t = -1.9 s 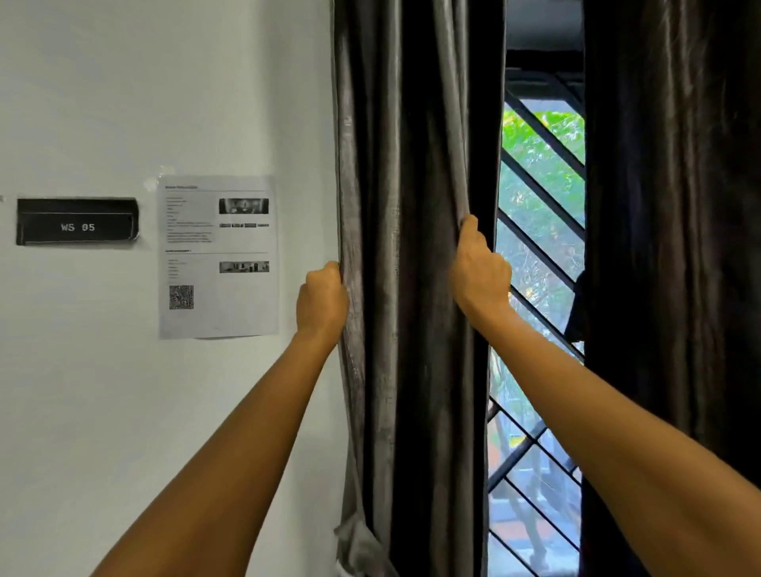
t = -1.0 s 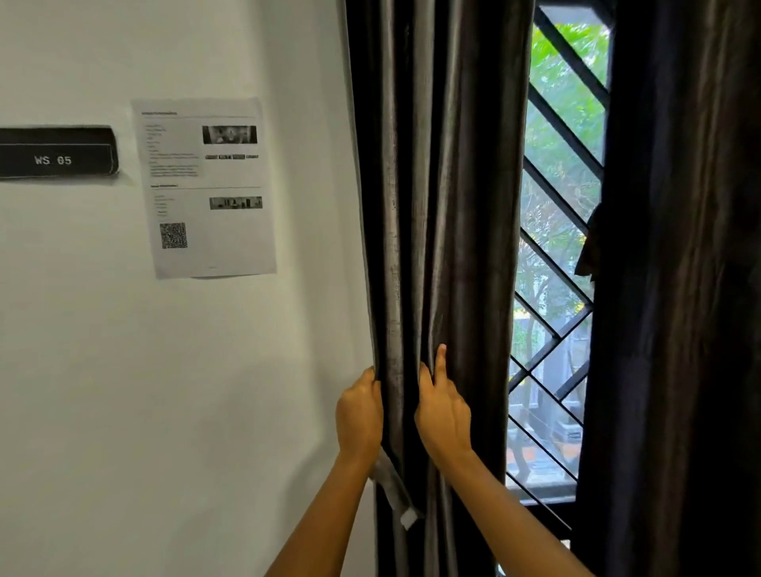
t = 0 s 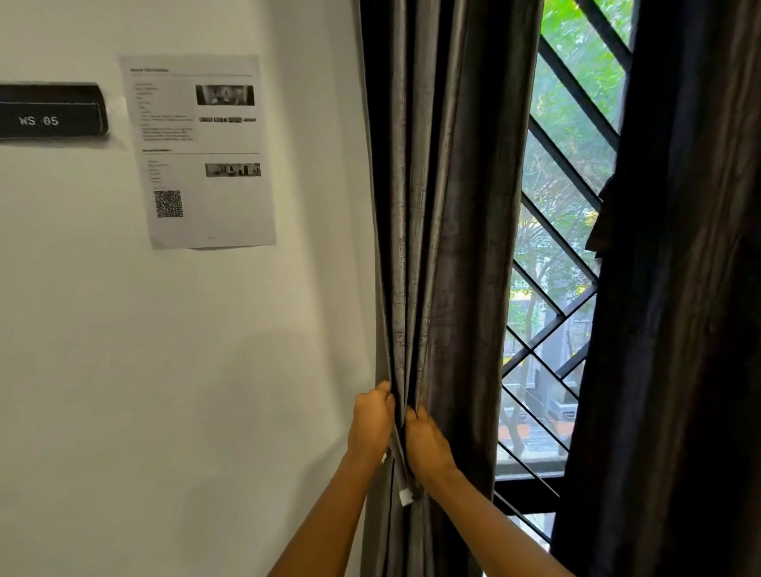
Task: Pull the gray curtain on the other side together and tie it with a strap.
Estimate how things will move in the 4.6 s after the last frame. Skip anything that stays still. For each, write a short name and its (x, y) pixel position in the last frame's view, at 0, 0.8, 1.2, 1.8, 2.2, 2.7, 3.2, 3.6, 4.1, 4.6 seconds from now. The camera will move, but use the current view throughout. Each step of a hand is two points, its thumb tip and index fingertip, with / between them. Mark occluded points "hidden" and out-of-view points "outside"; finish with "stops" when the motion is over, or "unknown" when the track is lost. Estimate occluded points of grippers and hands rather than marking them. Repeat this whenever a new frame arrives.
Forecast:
gray curtain: (440, 274) (454, 279) (449, 278) (453, 279) (453, 285) (453, 290) (423, 282) stops
gray fabric strap: (401, 466) (401, 466) (401, 466) (401, 466) (401, 466) (401, 466) (401, 466) (439, 479) (446, 436) (436, 423)
left hand: (391, 391)/(397, 396) (392, 399)/(401, 414) (411, 401)/(410, 414) (404, 408)/(409, 417) (413, 407)/(411, 421) (403, 403)/(405, 412) (414, 408)/(413, 425) (411, 418)/(422, 402) (414, 420)/(413, 419) (409, 417)/(408, 419)
right hand: (404, 424)/(404, 402) (402, 421)/(412, 406) (407, 404)/(407, 411) (418, 410)/(415, 411) (399, 427)/(406, 418) (493, 401)/(515, 389) (421, 437)/(419, 421) (426, 437)/(417, 428) (428, 426)/(421, 424) (424, 418)/(420, 420)

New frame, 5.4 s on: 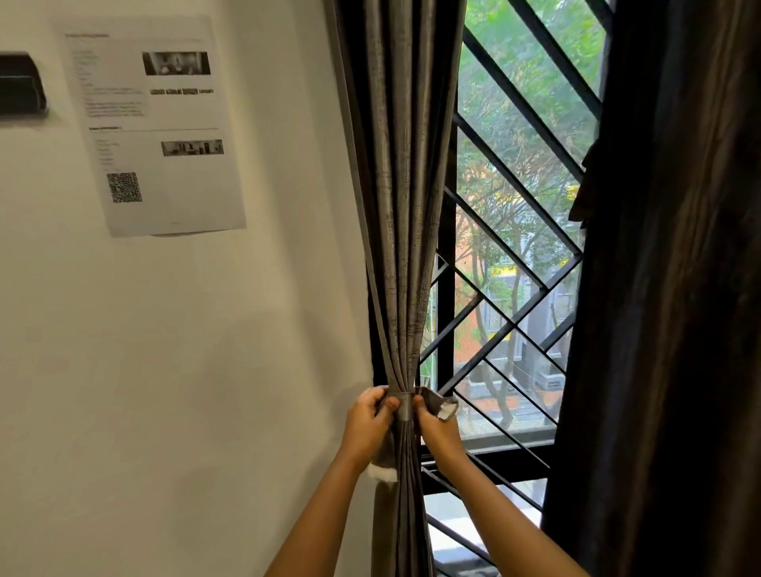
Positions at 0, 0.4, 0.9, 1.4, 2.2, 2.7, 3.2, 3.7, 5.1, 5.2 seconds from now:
gray curtain: (401, 268) (401, 267) (402, 276) (407, 277) (416, 279) (401, 276) stops
gray fabric strap: (407, 404) (405, 407) (407, 406) (406, 410) (405, 411) (407, 415) (415, 421) (418, 414) (412, 417) (410, 415)
left hand: (393, 397)/(401, 389) (393, 398)/(398, 397) (397, 396)/(395, 387) (401, 423)/(396, 405) (396, 411)/(385, 417) (396, 398)/(395, 390) (409, 401)/(406, 384) (444, 446)/(457, 460) (421, 430)/(418, 433) (418, 427)/(418, 429)
right hand: (416, 398)/(409, 402) (416, 403)/(406, 394) (417, 397)/(412, 405) (419, 398)/(408, 407) (429, 392)/(418, 397) (416, 409)/(404, 412) (418, 420)/(416, 411) (428, 406)/(432, 388) (421, 461)/(429, 453) (415, 459)/(434, 453)

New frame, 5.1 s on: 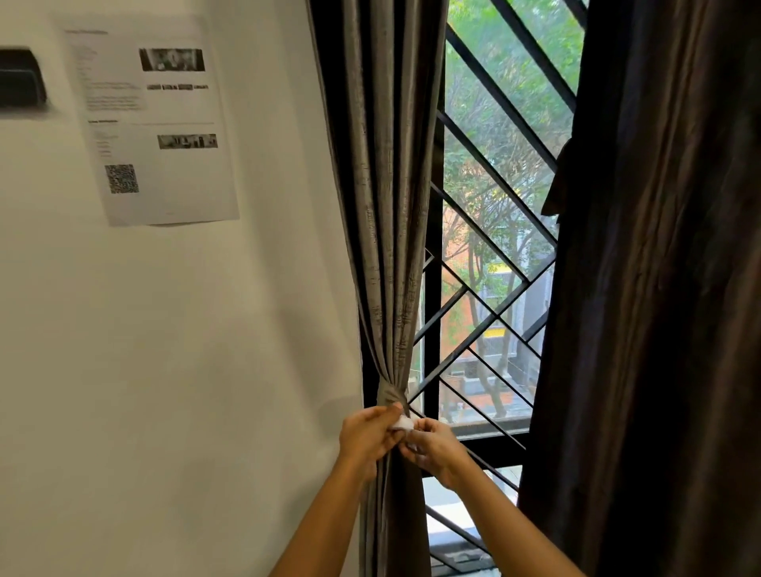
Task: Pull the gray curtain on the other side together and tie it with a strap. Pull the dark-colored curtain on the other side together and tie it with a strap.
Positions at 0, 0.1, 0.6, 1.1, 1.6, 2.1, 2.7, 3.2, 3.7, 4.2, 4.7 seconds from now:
gray curtain: (389, 268) (388, 267) (379, 265) (383, 263) (388, 263) (393, 261) (383, 262) (384, 221) stops
gray fabric strap: (392, 397) (391, 396) (387, 397) (387, 402) (394, 395) (397, 394) (389, 379) (381, 372) stops
dark brown curtain: (654, 285) (654, 285) (654, 285) (654, 285) (654, 285) (654, 285) (654, 285) (654, 285) (654, 285) (654, 285) outside
left hand: (401, 410)/(399, 413) (399, 407)/(398, 410) (388, 408)/(392, 412) (395, 408)/(389, 425) (395, 412)/(393, 417) (391, 426)/(377, 417) (405, 402)/(394, 384) (519, 347)/(510, 345) (669, 237)/(645, 208) (703, 99)/(680, 62) outside
right hand: (402, 439)/(409, 432) (395, 437)/(413, 432) (402, 402)/(396, 411) (382, 384)/(376, 403) (410, 380)/(415, 404) (415, 350)/(409, 359) (432, 343)/(416, 372) (567, 323)/(570, 330) (745, 260)/(742, 265) (760, 156)/outside outside

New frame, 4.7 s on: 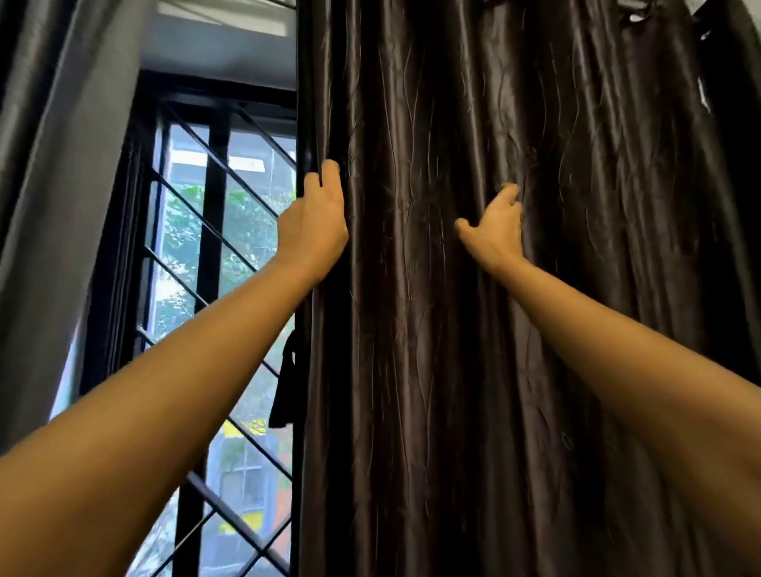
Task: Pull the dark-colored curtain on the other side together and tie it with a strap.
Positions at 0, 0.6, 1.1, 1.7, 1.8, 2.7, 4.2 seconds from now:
dark brown curtain: (422, 292) (388, 256) (398, 237) (308, 256) (310, 266) (338, 352) (344, 346)
left hand: (324, 205)/(327, 165) (281, 184)/(274, 155) (277, 201)/(295, 171) (279, 204)/(280, 179) (279, 212)/(284, 189) (314, 372)/(324, 332) (329, 428)/(335, 400)
right hand: (461, 219)/(504, 189) (301, 125)/(296, 114) (432, 191)/(454, 182) (306, 164)/(314, 161) (322, 175)/(321, 175) (371, 358)/(366, 329) (329, 385)/(334, 375)

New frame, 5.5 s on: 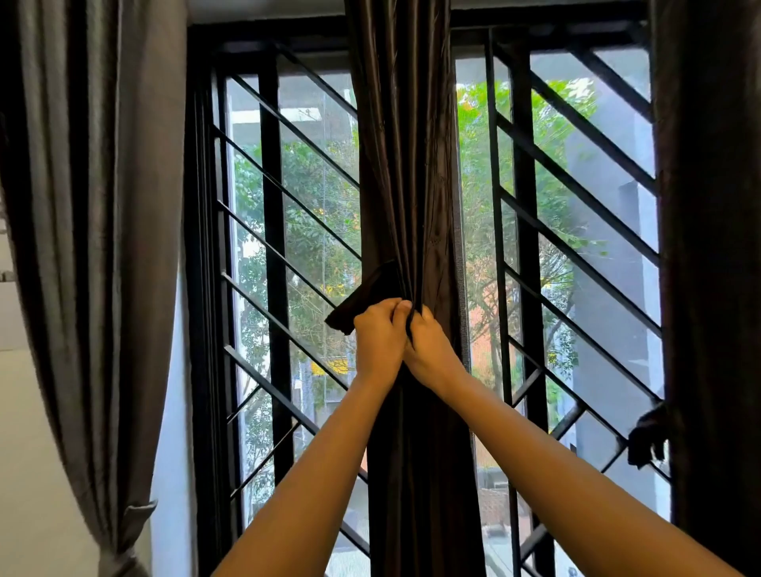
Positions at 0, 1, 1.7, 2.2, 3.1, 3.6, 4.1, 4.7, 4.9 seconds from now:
dark brown curtain: (413, 274) (415, 273) (426, 247) (422, 250) (416, 247) (412, 240) (415, 241) stops
dark brown fabric strap: (363, 297) (363, 297) (413, 286) (426, 278) (416, 286) (433, 287) (437, 274) (430, 266) (431, 264)
left hand: (403, 300)/(408, 317) (419, 297)/(408, 311) (416, 305)/(385, 270) (415, 307)/(399, 261) (416, 310)/(395, 262) (407, 315)/(398, 260) (421, 308)/(406, 264) (402, 260)/(403, 306) (407, 260)/(411, 284)
right hand: (397, 334)/(400, 315) (399, 354)/(399, 311) (408, 313)/(420, 292) (446, 273)/(445, 277) (421, 287)/(421, 275) (405, 294)/(416, 284) (416, 274)/(425, 275) (435, 262)/(442, 266) (439, 261)/(441, 266)

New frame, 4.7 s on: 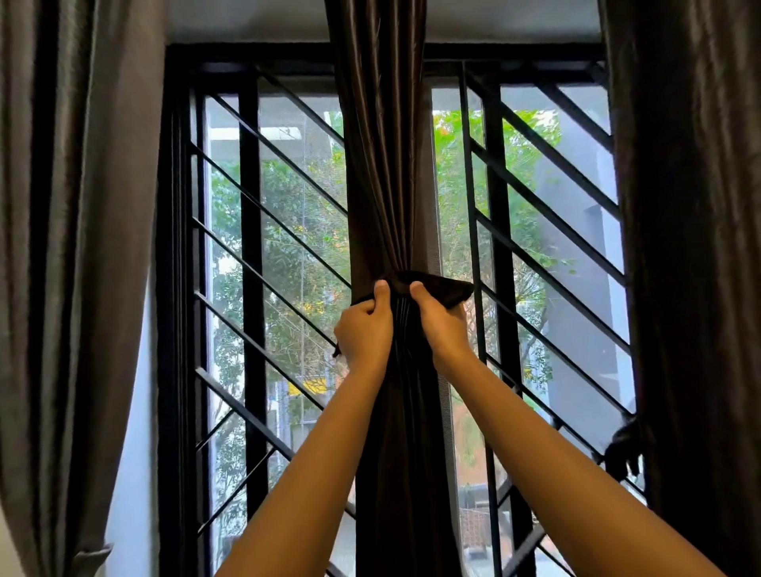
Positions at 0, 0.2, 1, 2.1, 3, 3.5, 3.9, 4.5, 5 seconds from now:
dark brown fabric strap: (410, 285) (411, 283) (400, 287) (406, 284) (422, 276) (423, 280) (421, 274) (400, 301) (395, 288)
left hand: (382, 280)/(383, 326) (387, 279)/(391, 303) (380, 282)/(385, 299) (404, 287)/(405, 303) (428, 290)/(444, 320) (427, 294)/(438, 290) (430, 291)/(439, 287) (400, 287)/(391, 297) (396, 297)/(394, 302)
right hand: (414, 282)/(422, 286) (418, 280)/(421, 285) (416, 287)/(414, 289) (408, 285)/(408, 289) (423, 275)/(426, 281) (435, 270)/(438, 278) (431, 267)/(433, 271) (397, 323)/(419, 324) (410, 280)/(407, 295)

